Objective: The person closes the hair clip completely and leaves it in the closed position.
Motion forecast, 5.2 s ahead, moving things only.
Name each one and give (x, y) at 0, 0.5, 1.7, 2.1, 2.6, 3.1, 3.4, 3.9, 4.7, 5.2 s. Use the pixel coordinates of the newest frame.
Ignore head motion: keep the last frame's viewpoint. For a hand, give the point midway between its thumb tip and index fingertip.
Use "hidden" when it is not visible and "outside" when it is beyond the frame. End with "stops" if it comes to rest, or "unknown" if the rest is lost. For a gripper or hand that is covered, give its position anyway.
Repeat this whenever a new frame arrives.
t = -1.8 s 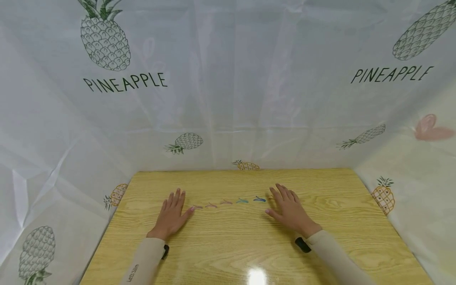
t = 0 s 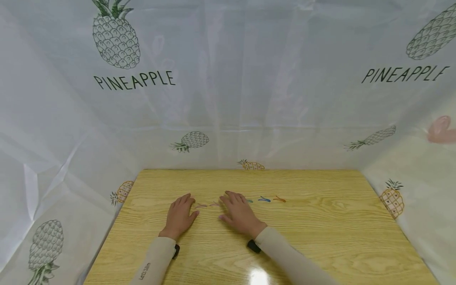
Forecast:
pink hair clip: (201, 206) (201, 206) (200, 206) (201, 206) (203, 207) (209, 209) (211, 211) (214, 216) (212, 222) (212, 225)
left hand: (196, 210) (197, 211) (198, 212) (200, 211) (202, 211) (205, 214) (207, 216) (210, 221) (211, 227) (209, 232)
right hand: (220, 210) (210, 210) (204, 208) (204, 209) (206, 210) (212, 212) (215, 215) (218, 220) (217, 225) (215, 226)

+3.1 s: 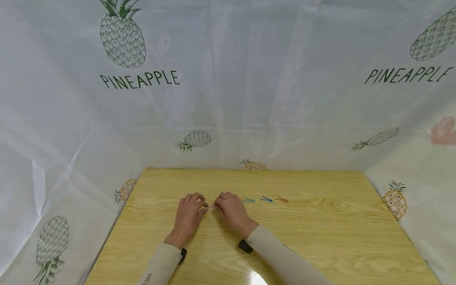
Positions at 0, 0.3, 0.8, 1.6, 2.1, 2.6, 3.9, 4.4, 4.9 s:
pink hair clip: (211, 208) (213, 209) (216, 214) (214, 220) (214, 224) (212, 221) (202, 216) (203, 216) (207, 217)
left hand: (208, 212) (210, 215) (213, 220) (213, 225) (212, 230) (210, 227) (203, 219) (204, 219) (208, 212)
right hand: (214, 211) (218, 213) (220, 219) (219, 223) (218, 225) (215, 223) (206, 219) (207, 218) (216, 208)

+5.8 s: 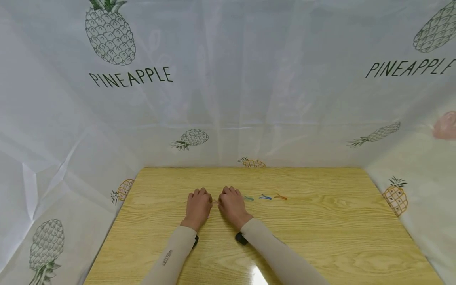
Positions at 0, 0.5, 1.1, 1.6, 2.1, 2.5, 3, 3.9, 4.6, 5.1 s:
pink hair clip: (215, 201) (217, 201) (223, 209) (228, 211) (228, 215) (228, 219) (229, 222) (225, 224) (219, 216) (206, 209)
left hand: (212, 207) (216, 205) (221, 214) (226, 216) (225, 222) (225, 224) (226, 228) (226, 229) (216, 220) (203, 214)
right hand: (220, 206) (223, 205) (227, 213) (232, 216) (232, 219) (232, 222) (234, 228) (231, 226) (221, 219) (208, 212)

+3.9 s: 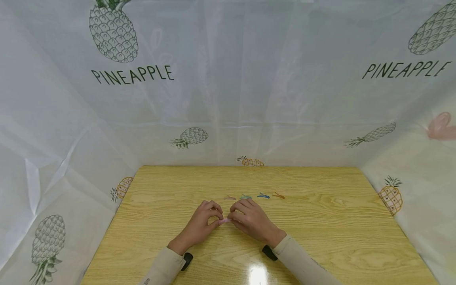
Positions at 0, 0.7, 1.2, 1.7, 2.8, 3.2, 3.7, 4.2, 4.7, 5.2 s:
pink hair clip: (224, 221) (218, 213) (205, 206) (201, 206) (201, 206) hidden hidden hidden hidden (199, 207)
left hand: (224, 226) (215, 217) (203, 211) (199, 210) (200, 209) (208, 204) (217, 204) (219, 203) (224, 202) (227, 205)
right hand: (230, 223) (220, 216) (207, 209) (203, 209) (205, 209) (215, 202) (226, 200) (232, 199) (233, 200) (235, 203)

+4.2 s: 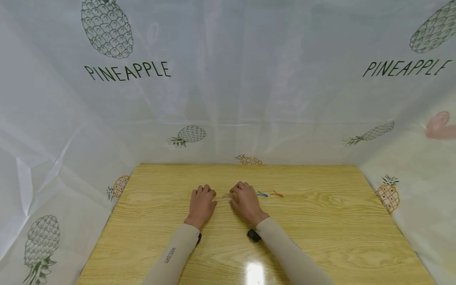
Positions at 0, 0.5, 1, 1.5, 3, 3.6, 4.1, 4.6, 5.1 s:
pink hair clip: (227, 196) (227, 196) (228, 198) (228, 200) (230, 211) (229, 214) (230, 216) (229, 216) (225, 216)
left hand: (217, 202) (222, 201) (225, 204) (225, 204) (227, 217) (227, 218) stops
right hand: (231, 199) (232, 199) (233, 202) (232, 206) (234, 215) (234, 217) (234, 220) (234, 221) (230, 218)

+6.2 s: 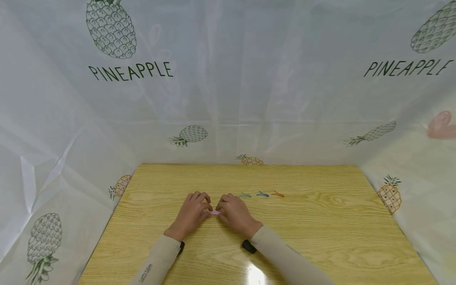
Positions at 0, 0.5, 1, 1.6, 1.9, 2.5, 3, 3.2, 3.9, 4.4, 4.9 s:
left hand: (212, 216) (211, 218) (212, 218) (214, 218) (221, 214) (234, 204) (240, 202) (241, 202) (245, 201) (244, 201) (240, 200)
right hand: (217, 216) (217, 216) (217, 216) (219, 215) (227, 209) (245, 201) (252, 198) (254, 198) (253, 199) (252, 200) (248, 204)

